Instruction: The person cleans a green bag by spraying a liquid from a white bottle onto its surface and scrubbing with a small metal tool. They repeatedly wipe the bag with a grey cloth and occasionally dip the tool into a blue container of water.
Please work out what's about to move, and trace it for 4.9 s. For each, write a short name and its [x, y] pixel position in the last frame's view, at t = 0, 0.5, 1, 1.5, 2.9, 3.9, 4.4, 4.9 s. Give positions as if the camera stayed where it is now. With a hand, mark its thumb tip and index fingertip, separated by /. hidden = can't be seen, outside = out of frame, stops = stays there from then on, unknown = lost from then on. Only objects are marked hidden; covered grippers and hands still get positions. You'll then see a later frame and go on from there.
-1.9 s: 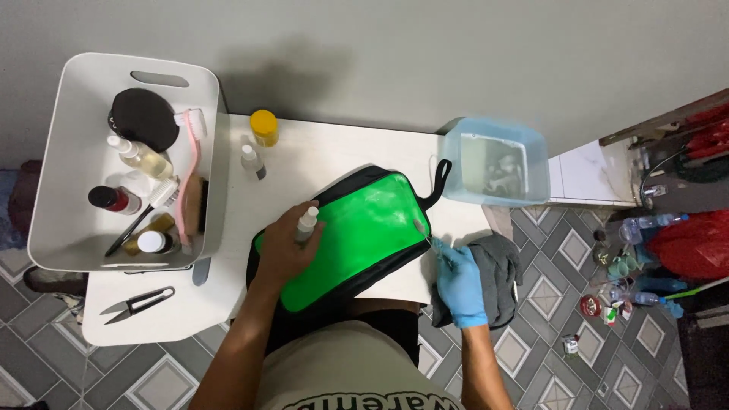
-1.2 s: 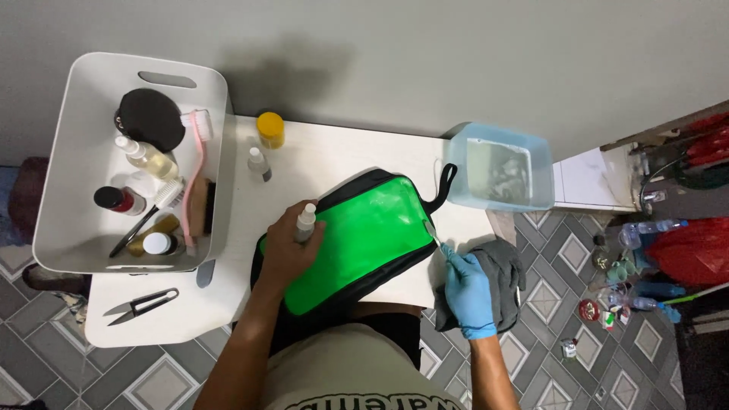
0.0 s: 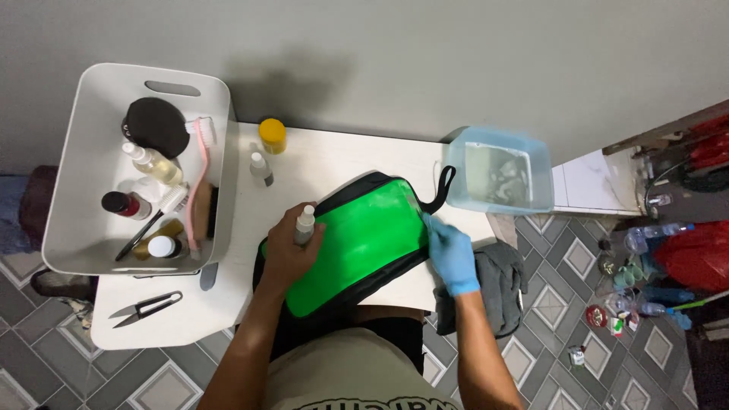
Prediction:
small white spray bottle: [304, 225] [303, 225] [303, 225] [303, 222] [304, 224] [344, 224] [328, 242] [322, 237]
small scrubbing brush: [418, 210] [430, 237] [412, 201] [431, 253] [389, 211] [418, 228] [398, 225] [425, 227]
left hand: [320, 227]/[313, 205] [319, 225]/[312, 204] [319, 226]/[313, 206] [320, 223]/[314, 203] [322, 225]/[316, 205] [344, 234]/[362, 204] [340, 252]/[347, 225] [336, 248]/[339, 219]
right hand: [432, 233]/[424, 221] [445, 263]/[436, 251] [421, 222]/[413, 207] [446, 281]/[440, 271] [398, 229]/[385, 213] [425, 253]/[423, 236] [403, 244]/[402, 235] [427, 247]/[425, 235]

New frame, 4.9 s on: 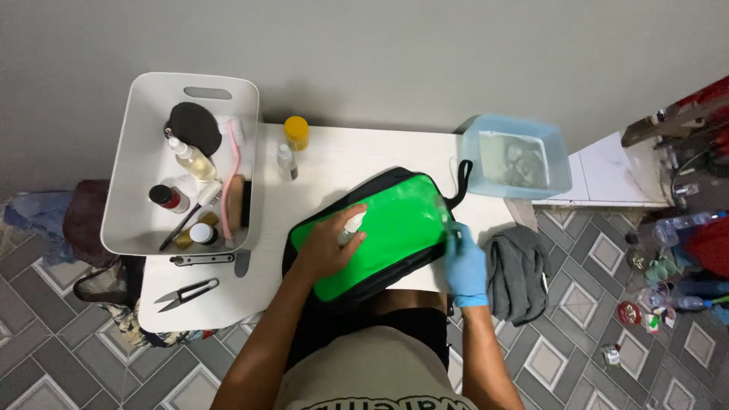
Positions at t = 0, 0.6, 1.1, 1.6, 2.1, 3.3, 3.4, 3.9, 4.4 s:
small white spray bottle: [350, 228] [340, 214] [341, 216] [362, 226] [354, 219] [341, 216] stops
small scrubbing brush: [447, 219] [400, 196] [398, 229] [392, 251] [449, 220] [433, 196] [394, 213] [387, 211] [451, 233]
left hand: [363, 238]/[364, 210] [356, 217]/[352, 190] [359, 221]/[351, 192] [374, 233]/[381, 208] [367, 226]/[371, 203] [359, 222]/[354, 193] stops
right hand: [449, 238]/[447, 227] [406, 213]/[406, 208] [406, 247]/[403, 241] [406, 270]/[402, 259] [452, 240]/[449, 232] [438, 209]/[441, 202] [402, 229]/[403, 221] [396, 224]/[396, 219] [460, 258]/[457, 244]

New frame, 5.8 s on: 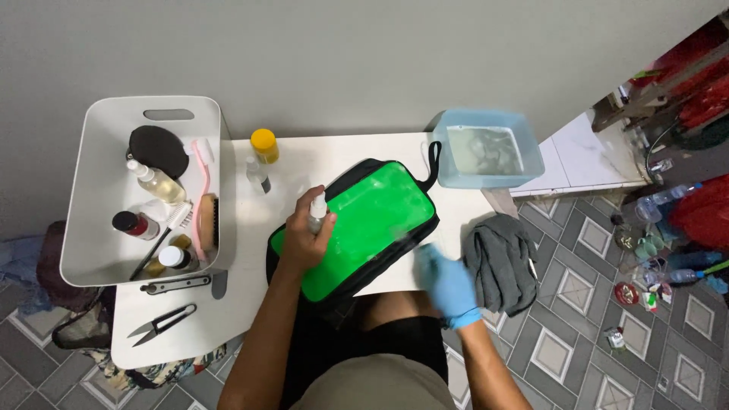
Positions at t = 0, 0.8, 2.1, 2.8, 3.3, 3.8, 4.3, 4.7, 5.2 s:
small white spray bottle: [317, 212] [316, 211] [317, 211] [315, 212] [316, 213] [315, 216] [314, 212] [300, 206] [303, 208]
small scrubbing brush: [410, 241] [381, 261] [416, 211] [424, 205] [357, 256] [396, 207] [465, 166] [482, 156] [422, 210]
left hand: [335, 216]/[323, 189] [333, 214]/[324, 188] [333, 215]/[324, 188] [333, 215]/[323, 188] [335, 217]/[325, 188] [334, 220]/[323, 190] [332, 216]/[321, 188] [316, 206]/[301, 183] [317, 207]/[304, 183]
right hand: [429, 266]/[427, 254] [402, 277]/[393, 271] [425, 227]/[429, 223] [433, 221]/[434, 221] [373, 264]/[373, 261] [401, 215]/[404, 215] [467, 179]/[470, 175] [490, 157]/[490, 154] [436, 233]/[430, 218]

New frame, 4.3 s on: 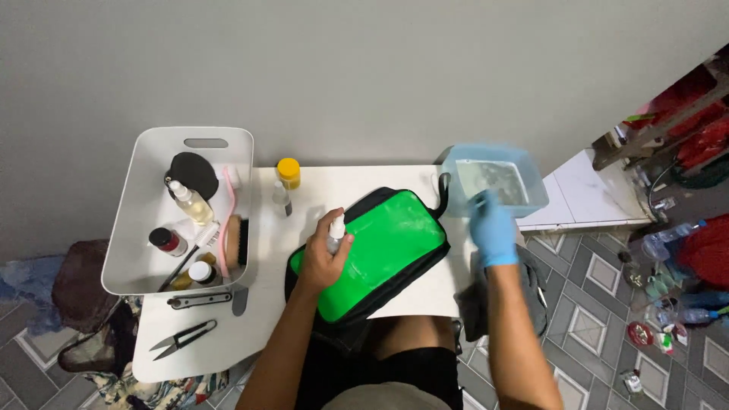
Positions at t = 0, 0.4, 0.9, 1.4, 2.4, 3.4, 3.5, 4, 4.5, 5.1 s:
small white spray bottle: [335, 233] [321, 228] [324, 230] [327, 230] [327, 231] [327, 230] [326, 233] [326, 232] [324, 230] [321, 229]
small scrubbing brush: [473, 196] [488, 188] [434, 236] [438, 258] [432, 254] [379, 275] [424, 236] [391, 257] [425, 231] [420, 222]
left hand: [352, 238]/[343, 212] [337, 229]/[323, 207] [338, 229]/[326, 207] [341, 230]/[329, 208] [343, 233]/[329, 209] [341, 231]/[329, 207] [340, 233]/[327, 209] [342, 231]/[329, 209] [339, 230]/[327, 208] [335, 229]/[324, 207]
right hand: [475, 209]/[478, 205] [495, 189]/[495, 186] [447, 258]/[441, 244] [459, 276]/[455, 273] [440, 271]/[435, 262] [405, 288]/[392, 278] [435, 251]/[431, 244] [409, 273]/[404, 262] [434, 248]/[433, 250] [430, 237]/[428, 236]

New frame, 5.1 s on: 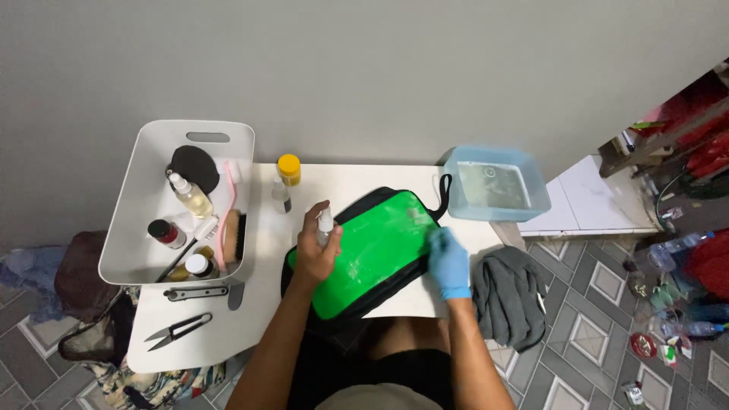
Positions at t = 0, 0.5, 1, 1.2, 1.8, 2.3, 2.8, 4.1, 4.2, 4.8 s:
small white spray bottle: [323, 227] [325, 228] [326, 227] [326, 226] [327, 228] [319, 231] [304, 225] [313, 228] stops
small scrubbing brush: [423, 223] [416, 217] [374, 237] [395, 220] [406, 209] [391, 217] [350, 242] [448, 250] [411, 263] [410, 277]
left hand: [338, 228]/[327, 205] [340, 228]/[329, 206] [339, 226]/[329, 204] [341, 227]/[330, 204] [342, 229]/[331, 206] [334, 229]/[316, 207] [318, 222]/[298, 203] [327, 225]/[312, 204] stops
right hand: [432, 238]/[430, 238] [422, 227]/[420, 220] [394, 249]/[383, 241] [402, 229]/[397, 225] [410, 223]/[407, 217] [401, 229]/[399, 226] [371, 255]/[362, 249] [452, 255]/[456, 259] [427, 279]/[430, 280] [430, 292]/[430, 291]

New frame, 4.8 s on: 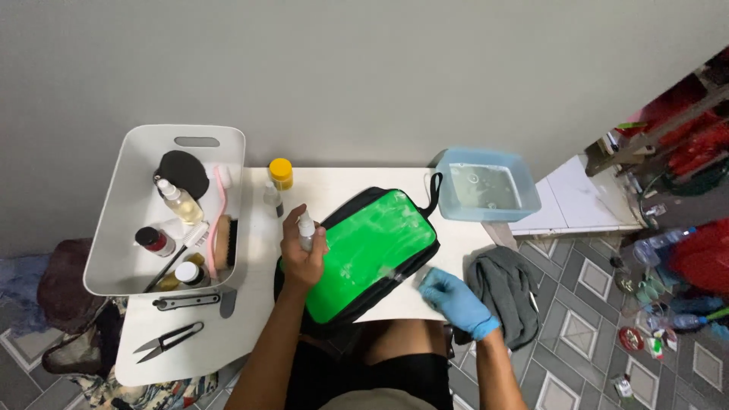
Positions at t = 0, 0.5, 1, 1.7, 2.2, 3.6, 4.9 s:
small scrubbing brush: [404, 280] [427, 263] [430, 253] [380, 286] [417, 246] [414, 216] [349, 265]
right hand: [425, 294]/[425, 294] [436, 269]/[439, 273] [441, 272]/[442, 272] [405, 297]/[400, 290] [426, 258]/[431, 258] [423, 225]/[425, 225] [367, 272]/[364, 268]

